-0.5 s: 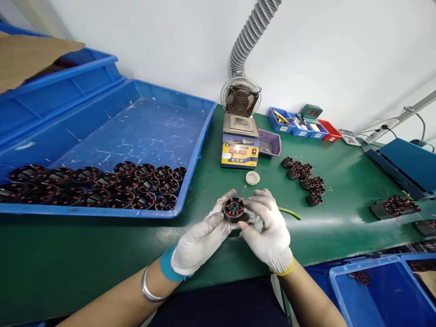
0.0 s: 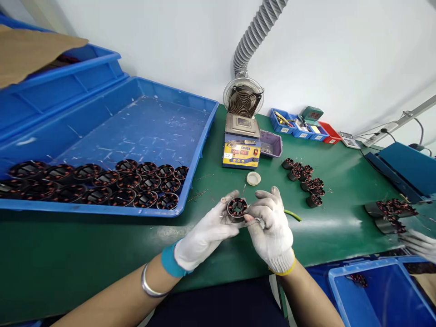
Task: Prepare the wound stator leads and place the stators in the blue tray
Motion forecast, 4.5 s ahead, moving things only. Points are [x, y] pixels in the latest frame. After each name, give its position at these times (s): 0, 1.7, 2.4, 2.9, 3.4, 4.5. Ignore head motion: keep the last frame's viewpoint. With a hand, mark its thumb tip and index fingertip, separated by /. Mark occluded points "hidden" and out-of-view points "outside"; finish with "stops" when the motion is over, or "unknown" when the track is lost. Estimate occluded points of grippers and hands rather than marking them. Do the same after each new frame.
copper-wound stator: [237, 209] [232, 227] [236, 222] [234, 215] [238, 230] [242, 216]
left hand: [241, 222]/[243, 194] [232, 196]/[237, 213] [236, 205]/[246, 205] [238, 202]/[237, 206] [239, 204]/[246, 220] [247, 227]/[239, 201]
right hand: [250, 215]/[246, 216] [241, 217]/[238, 221] [262, 205]/[260, 213] [250, 219]/[246, 217] [244, 224]/[245, 227] [238, 227]/[248, 205]

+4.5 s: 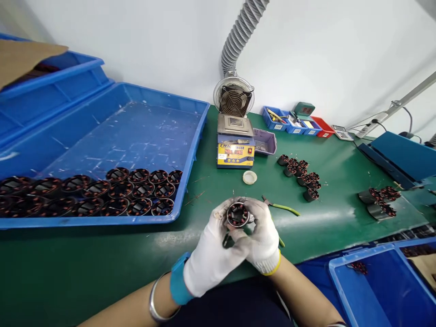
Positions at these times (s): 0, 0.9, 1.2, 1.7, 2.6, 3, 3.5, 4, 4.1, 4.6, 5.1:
copper-wound stator: [238, 215] [269, 216] [267, 216] [270, 211] [268, 156] [240, 111] [236, 112] [243, 138] [241, 167] [250, 177] [247, 185]
left hand: [244, 226]/[235, 201] [254, 223]/[249, 190] [250, 217]/[254, 190] [251, 219]/[254, 190] [262, 221]/[251, 196] [258, 214]/[250, 194] [257, 214]/[251, 194] [247, 196]/[233, 172] [244, 188]/[232, 170] [244, 198]/[239, 173] [249, 206]/[243, 178]
right hand: [235, 227]/[243, 204] [265, 222]/[265, 204] [263, 221]/[264, 204] [268, 218]/[269, 201] [266, 163]/[265, 147] [240, 115]/[239, 107] [234, 103]/[241, 110] [243, 140]/[244, 128] [240, 176]/[244, 152] [246, 186]/[251, 162] [241, 192]/[241, 172]

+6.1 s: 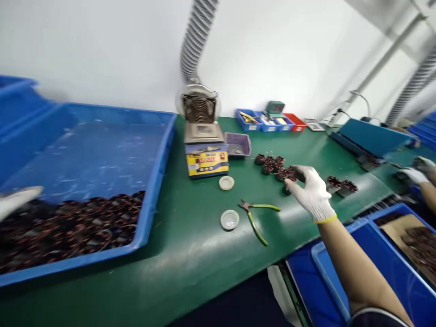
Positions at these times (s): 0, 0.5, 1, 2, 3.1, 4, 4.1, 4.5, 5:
copper-wound stator: [294, 176] [287, 193] [293, 180] stops
copper-wound stator: hidden hidden [205, 229] [185, 236] [191, 211] [169, 220] [167, 225] [170, 256] [196, 235]
right hand: [287, 182]/[294, 169] [286, 199]/[283, 184] [214, 236]/[212, 203] [190, 231]/[191, 224] [200, 226]/[200, 204] [186, 215]/[182, 213] [184, 216]/[180, 215] [175, 246]/[175, 235] [193, 222]/[191, 228]

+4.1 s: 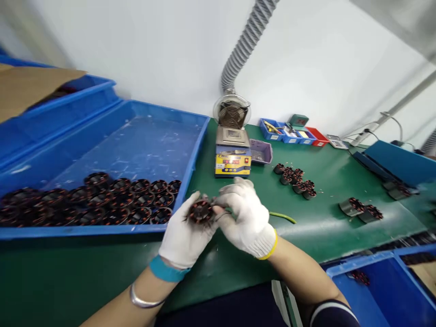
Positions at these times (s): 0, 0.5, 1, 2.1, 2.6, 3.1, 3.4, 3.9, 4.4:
copper-wound stator: [201, 213] [209, 239] [227, 227] [220, 233] [217, 232] [214, 227] [213, 224] [228, 226] [242, 228]
right hand: [218, 208]/[215, 207] [214, 231]/[213, 222] [231, 214]/[228, 219] [232, 213]/[232, 216] [217, 242]/[215, 225] [240, 226]/[239, 229] [241, 223]/[236, 217] [239, 207]/[239, 201] [239, 238]/[239, 212]

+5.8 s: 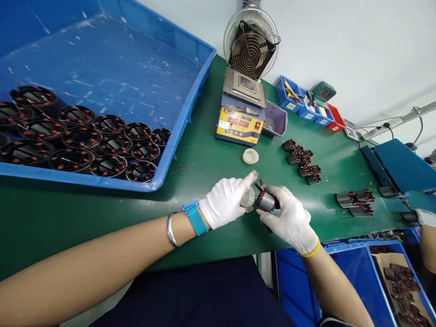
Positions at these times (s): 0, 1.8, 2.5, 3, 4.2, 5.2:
copper-wound stator: [267, 200] [262, 207] [256, 229] [243, 226] [228, 182] [267, 217]
right hand: [262, 210]/[264, 189] [256, 219]/[279, 208] [263, 210]/[260, 215] [267, 232]/[264, 234] [240, 204]/[251, 179] [263, 241]/[264, 203]

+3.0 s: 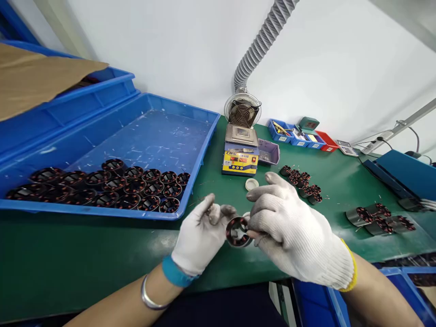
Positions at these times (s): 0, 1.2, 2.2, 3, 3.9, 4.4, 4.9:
copper-wound stator: [238, 232] [229, 204] [265, 234] [267, 228] [255, 147] [251, 116] [260, 115]
small clear flux dish: [248, 217] [248, 217] [248, 220] [252, 226] [249, 219] stops
left hand: [229, 198]/[228, 216] [243, 204]/[227, 194] [253, 224]/[246, 230] [251, 228]/[256, 202] [257, 224]/[251, 197] [256, 221]/[251, 196] [254, 217]/[250, 193]
right hand: [252, 231]/[250, 233] [240, 222]/[245, 200] [264, 256]/[262, 222] [262, 234]/[263, 220] unknown

